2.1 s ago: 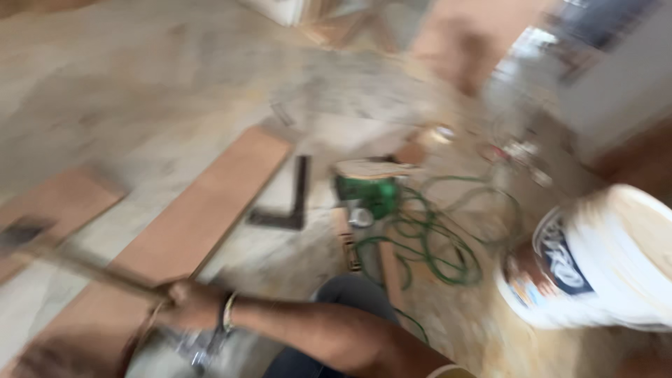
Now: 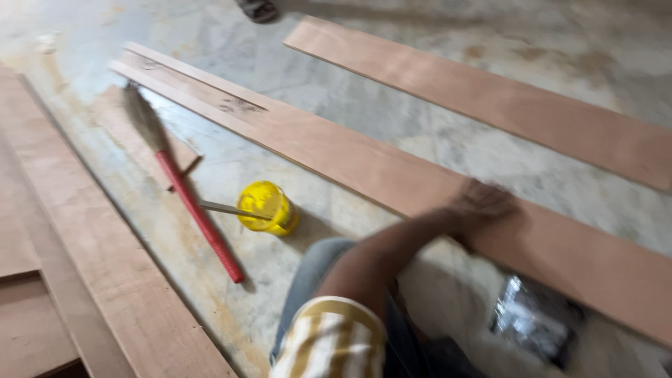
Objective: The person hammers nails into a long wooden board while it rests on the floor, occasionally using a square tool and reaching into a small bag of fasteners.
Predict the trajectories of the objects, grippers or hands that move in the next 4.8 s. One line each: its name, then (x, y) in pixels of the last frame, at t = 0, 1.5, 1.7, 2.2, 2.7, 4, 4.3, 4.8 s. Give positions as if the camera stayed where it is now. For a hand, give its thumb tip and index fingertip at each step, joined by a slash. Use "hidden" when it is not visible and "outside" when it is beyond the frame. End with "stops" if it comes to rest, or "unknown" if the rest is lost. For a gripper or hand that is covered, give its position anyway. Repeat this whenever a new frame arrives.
wooden-handled hammer: hidden outside outside outside outside (635, 224) (554, 196) (495, 173)
long wooden board with floral inset: (373, 170) (349, 151) (345, 138) (345, 130) (323, 133) (301, 130) stops
left hand: (467, 252)/(503, 201) (427, 238)/(423, 232) (408, 219)/(401, 214) (396, 195)/(394, 195) (419, 221)/(414, 219) (451, 187)/(449, 183) (454, 157)/(451, 156) (456, 153)/(450, 152)

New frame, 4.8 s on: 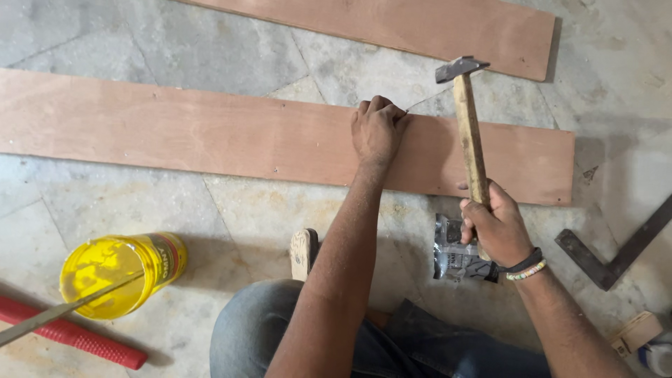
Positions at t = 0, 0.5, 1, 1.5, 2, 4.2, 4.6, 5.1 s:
wooden-handled hammer: (471, 147) (456, 147) (447, 156) (444, 152) (464, 133) (430, 90) (461, 124) (448, 137)
left hand: (410, 118)/(402, 117) (411, 119)/(401, 118) (410, 117)/(401, 116) (411, 118)/(401, 116) (412, 116)/(401, 116) (401, 92)/(366, 57) (408, 121)/(376, 63) (410, 157)/(395, 94)
right hand: (465, 205)/(460, 190) (454, 203)/(469, 163) (453, 204)/(463, 164) (453, 205)/(456, 181) (459, 196)/(467, 178) (431, 131)/(434, 103) (446, 159)/(445, 145) (441, 179)/(442, 170)

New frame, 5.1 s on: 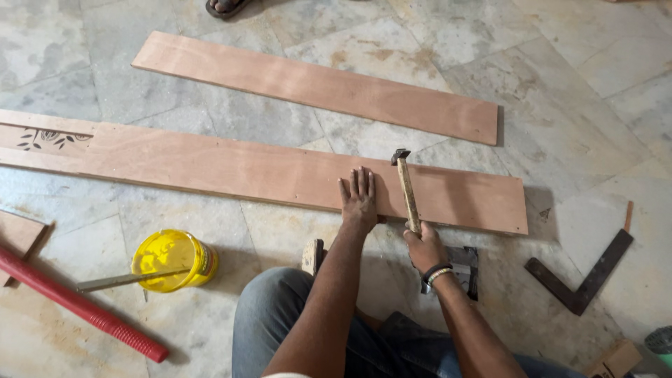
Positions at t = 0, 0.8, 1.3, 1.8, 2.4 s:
wooden-handled hammer: (408, 197) (598, 140) (578, 96) (585, 98) hidden
left hand: (386, 220)/(370, 171) (386, 214)/(375, 173) (393, 214)/(378, 171) (392, 210)/(379, 165) (390, 202)/(382, 165)
right hand: (406, 228)/(408, 224) (499, 184)/(496, 185) (497, 172)/(497, 171) (512, 167)/(509, 167) (566, 170)/(552, 179)

